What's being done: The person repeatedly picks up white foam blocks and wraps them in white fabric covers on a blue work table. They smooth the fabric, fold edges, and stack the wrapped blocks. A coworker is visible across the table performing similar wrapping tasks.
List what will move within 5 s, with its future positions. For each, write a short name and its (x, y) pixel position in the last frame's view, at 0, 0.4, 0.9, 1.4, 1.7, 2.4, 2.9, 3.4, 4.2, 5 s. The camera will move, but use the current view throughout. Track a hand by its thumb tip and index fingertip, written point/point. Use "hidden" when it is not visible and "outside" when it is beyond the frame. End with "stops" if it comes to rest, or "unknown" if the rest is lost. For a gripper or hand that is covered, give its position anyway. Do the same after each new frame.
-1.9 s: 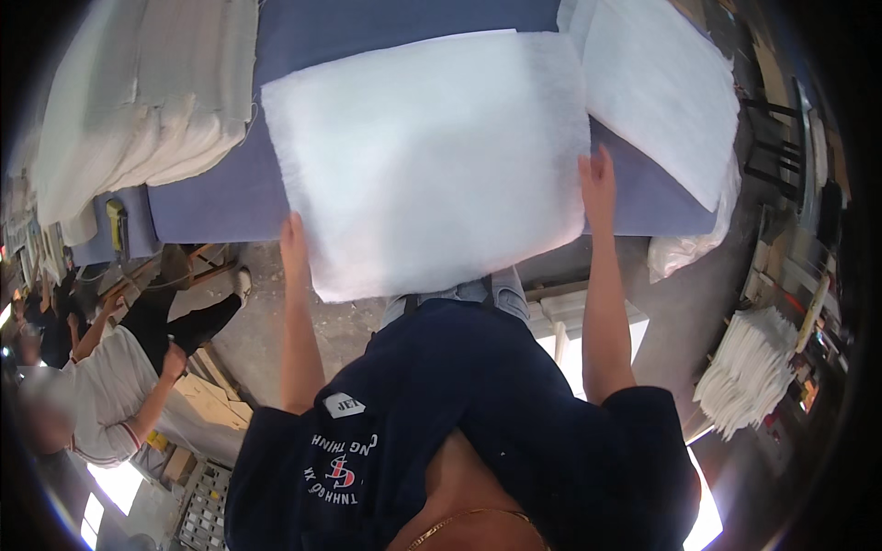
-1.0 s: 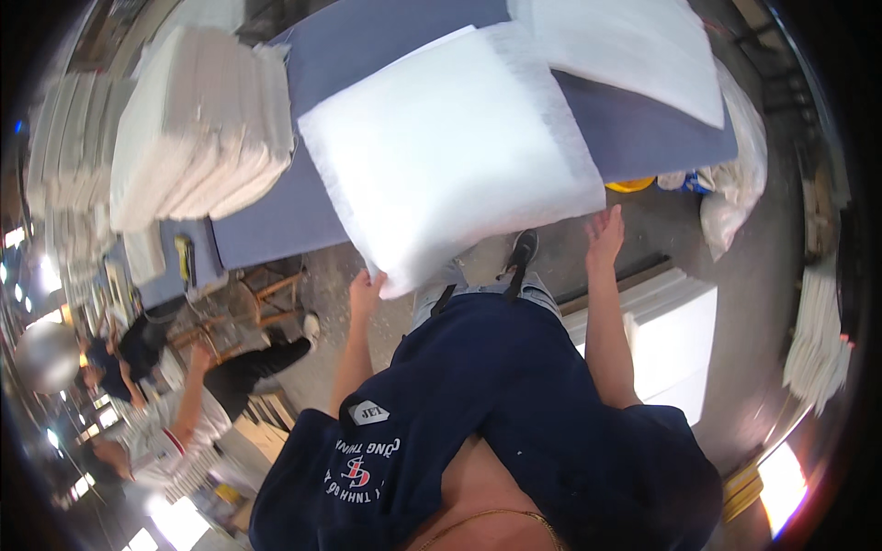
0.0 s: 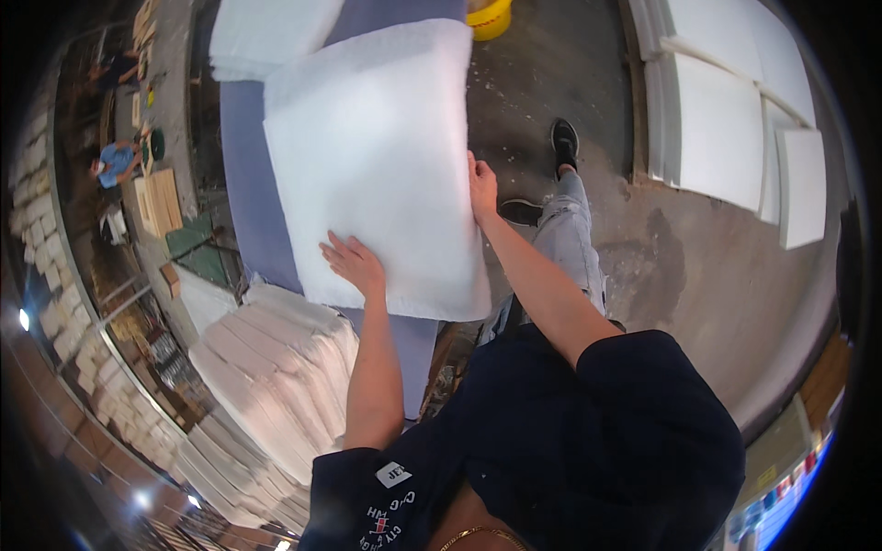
foam block topped with white batting: (379, 172) (382, 172) (374, 180) (377, 180) (368, 188) (357, 184) (363, 186) (348, 196) (357, 201) (361, 163)
left hand: (351, 238)/(329, 233) (353, 241)/(331, 236) (356, 240)/(332, 232) (359, 236)/(335, 229) (324, 244)/(306, 247) (305, 273)/(311, 277) (308, 268)/(321, 275) (324, 301)/(311, 311) (381, 296)/(384, 295) (565, 229)/(566, 228)
right hand: (467, 155)/(465, 171) (479, 72)/(471, 89) (513, 97)/(511, 104) (490, 208)/(490, 208) (465, 56)/(464, 45) (258, 130)/(264, 116) (278, 137)/(286, 123) (240, 104)/(242, 97) (293, 53)/(290, 44) (650, 56)/(647, 56)

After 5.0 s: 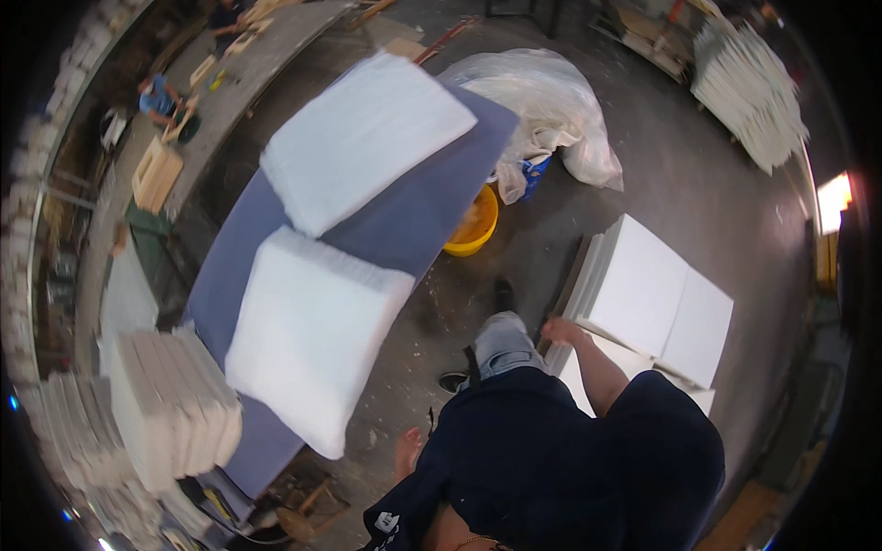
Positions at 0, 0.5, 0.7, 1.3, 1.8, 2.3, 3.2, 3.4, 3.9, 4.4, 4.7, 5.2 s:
off-white fabric cushion cover: hidden (546, 130) (546, 130) (546, 130) (546, 130) (546, 130) (546, 130) (541, 129) (544, 106) (564, 61) (576, 140) (605, 355)
left hand: (416, 429)/(420, 427) (480, 258)/(480, 263) (536, 191)/(532, 189) (437, 357)/(435, 357) (459, 281)/(460, 284) (497, 285)/(495, 295) (586, 223)/(580, 236) (588, 225)/(582, 238) (565, 208)/(556, 220) (522, 170)/(532, 172) (523, 225)/(513, 224) (570, 367)/(546, 350)
right hand: (545, 334)/(545, 332) (617, 295)/(616, 298) (637, 306)/(635, 307) (559, 248)/(559, 251) (569, 198)/(567, 202) (545, 155)/(548, 162) (544, 150)/(548, 152) (546, 152)/(550, 161) (544, 127)/(549, 127) (550, 117)/(557, 121) (591, 202)/(586, 198) (541, 267)/(536, 277)

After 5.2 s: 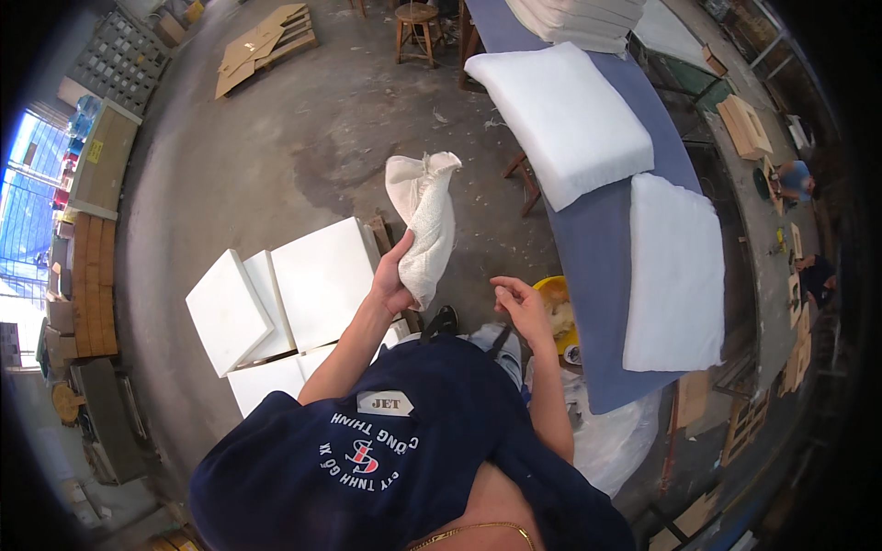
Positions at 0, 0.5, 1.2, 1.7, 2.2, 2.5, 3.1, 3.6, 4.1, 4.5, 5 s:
off-white fabric cushion cover: (425, 220) (457, 161) (449, 20) (440, 30) (421, 14) (410, 24) (430, 11) outside outside (579, 80) (581, 88)
left hand: (409, 233)/(436, 233) (411, 163)/(420, 160) (435, 65)/(454, 73) (426, 77)/(441, 83) (388, 43)/(411, 44) (386, 53)/(399, 58) (363, 29)/(382, 26) outside outside (493, 53)/(498, 64) (475, 68)/(476, 78)
right hand: (498, 289)/(492, 283) (458, 252)/(451, 249) (478, 73)/(465, 76) (456, 86)/(463, 88) (447, 83)/(450, 86) (459, 80)/(450, 79) (519, 101)/(507, 86) (603, 77)/(595, 64) (723, 76)/(724, 69) (602, 182)/(598, 177) (578, 202)/(571, 197)

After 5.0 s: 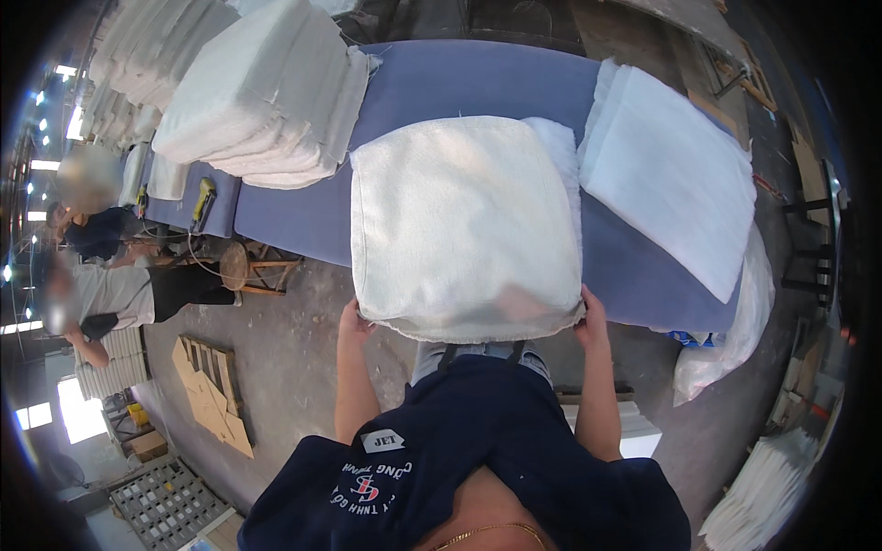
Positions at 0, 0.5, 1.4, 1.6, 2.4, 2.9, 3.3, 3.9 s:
foam block topped with white batting: (475, 220) (475, 220) (475, 220) (475, 220) (473, 225) (474, 239) (473, 231) (483, 234)
off-white fabric cushion cover: (466, 227) (464, 237) (449, 210) (453, 200) (465, 189) (467, 203) (463, 200) (471, 205)
left hand: (357, 295)/(369, 294) (372, 298)/(383, 295) (321, 190)/(349, 190) (361, 147)/(371, 157) (388, 128)/(386, 130) (399, 131)/(397, 128) (387, 114)/(384, 111) (407, 139)/(405, 142)
right hand: (584, 285)/(571, 282) (582, 285)/(570, 293) (545, 142)/(538, 152) (515, 109)/(504, 123) (538, 113)/(560, 128) (530, 126)/(549, 135) (541, 110)/(549, 118) (537, 132)/(546, 142)

